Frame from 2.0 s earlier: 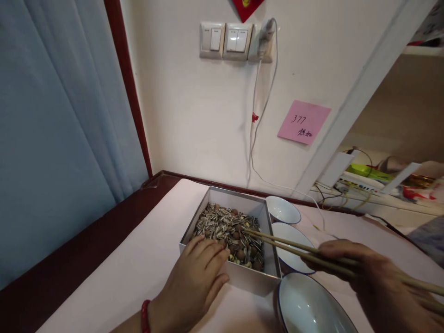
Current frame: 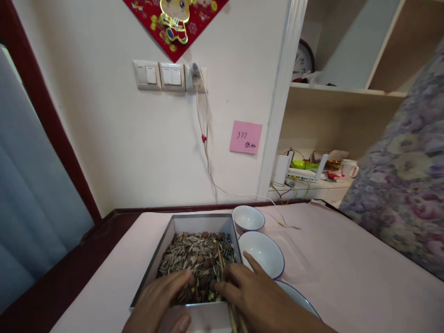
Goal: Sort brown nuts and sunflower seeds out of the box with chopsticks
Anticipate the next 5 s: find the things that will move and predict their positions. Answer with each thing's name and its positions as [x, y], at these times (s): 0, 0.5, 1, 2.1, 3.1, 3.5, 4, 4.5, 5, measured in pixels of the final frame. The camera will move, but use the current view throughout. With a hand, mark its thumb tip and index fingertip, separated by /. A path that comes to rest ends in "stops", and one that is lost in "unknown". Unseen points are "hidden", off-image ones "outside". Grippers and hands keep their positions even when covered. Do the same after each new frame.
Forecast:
pair of wooden chopsticks: [228, 292] [231, 291] [231, 291] [225, 281] [231, 221] [214, 219] [217, 225] [231, 229] [229, 228]
silver box of seeds and nuts: [194, 268] [194, 268] [194, 268] [194, 268] [198, 276] [197, 278] [196, 279] [196, 276] [197, 275]
right hand: outside/[215, 288] [341, 174]/[294, 215] [285, 159]/[270, 195] [228, 286]/[225, 297] [229, 210]/[231, 220] [209, 216]/[212, 218] [217, 211]/[220, 216] [234, 211]/[240, 226] [228, 215]/[230, 222]

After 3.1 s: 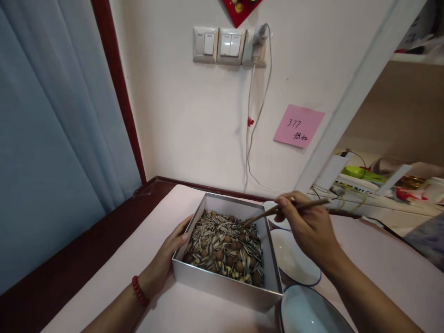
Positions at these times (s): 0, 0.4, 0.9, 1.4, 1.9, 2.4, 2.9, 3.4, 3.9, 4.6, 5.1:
pair of wooden chopsticks: [295, 210] [254, 204] [257, 210] [281, 218] [271, 216] [282, 213] [281, 216] [270, 214] [270, 215] [344, 218] [345, 228]
round brown nut: hidden hidden hidden hidden hidden [235, 216] [235, 216] [235, 216] [235, 216] [275, 201] [287, 218]
right hand: [275, 198]/[272, 209] [243, 199]/[244, 202] [252, 197]/[253, 202] [277, 201]/[277, 218] [264, 204]/[264, 211] [279, 197]/[276, 210] [272, 202]/[270, 213] [261, 204]/[260, 203] [261, 204]/[260, 202] [363, 205]/[340, 215] [359, 218]/[344, 227]

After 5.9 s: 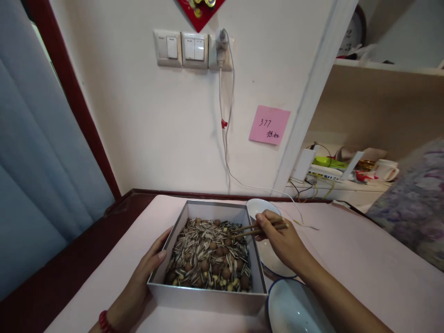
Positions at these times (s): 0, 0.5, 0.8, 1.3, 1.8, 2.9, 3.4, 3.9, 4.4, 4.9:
pair of wooden chopsticks: [259, 228] [258, 229] [265, 229] [309, 216] [303, 225] [262, 232] [305, 216] [301, 217] [262, 236] [263, 237]
round brown nut: [228, 241] [228, 241] [228, 231] [253, 202] [260, 216] hidden hidden hidden hidden hidden
round brown nut: hidden hidden hidden hidden hidden [238, 237] [254, 202] [254, 217] hidden hidden
right hand: [257, 214]/[257, 230] [256, 213]/[256, 230] [266, 213]/[263, 229] [320, 203]/[308, 213] [312, 212]/[301, 223] [257, 217]/[262, 236] [309, 201]/[300, 212] [310, 205]/[298, 211] [262, 220]/[258, 237] [264, 221]/[259, 237]

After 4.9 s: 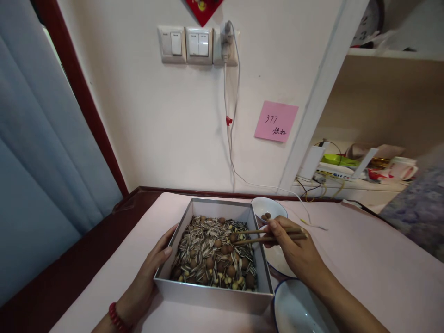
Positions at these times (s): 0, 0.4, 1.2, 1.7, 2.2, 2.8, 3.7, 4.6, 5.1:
pair of wooden chopsticks: [269, 236] [302, 222] [239, 238] [248, 249] [264, 237] [260, 239] [263, 238] [263, 239] [316, 218]
round brown nut: [233, 238] [245, 211] hidden hidden hidden hidden hidden hidden hidden
round brown nut: hidden hidden hidden hidden [220, 243] [220, 243] [220, 243] [227, 237] [263, 202]
right hand: [270, 219]/[265, 236] [313, 208]/[299, 218] [233, 231]/[235, 246] [246, 239]/[246, 257] [264, 223]/[260, 237] [257, 227]/[260, 244] [259, 224]/[262, 245] [262, 225]/[262, 245] [319, 205]/[310, 212]

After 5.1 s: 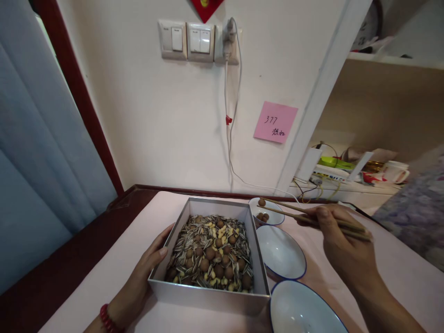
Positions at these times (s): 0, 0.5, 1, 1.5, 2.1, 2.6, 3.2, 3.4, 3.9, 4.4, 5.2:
pair of wooden chopsticks: [314, 219] [307, 234] [270, 238] [265, 238] [261, 235] [259, 234] [258, 235] [258, 234] [258, 234] [262, 232] [266, 237]
round brown nut: [232, 240] [232, 240] [232, 240] [228, 239] [222, 237] [220, 238] [220, 238] [220, 238] [221, 236] [219, 234] hidden
right hand: [317, 207]/[307, 214] [317, 217]/[299, 226] [270, 224]/[266, 242] [264, 223]/[260, 240] [261, 222]/[256, 237] [259, 221]/[254, 235] [256, 221]/[254, 238] [256, 221]/[255, 238] [256, 221]/[257, 240] [265, 218]/[261, 237] [266, 222]/[263, 239]

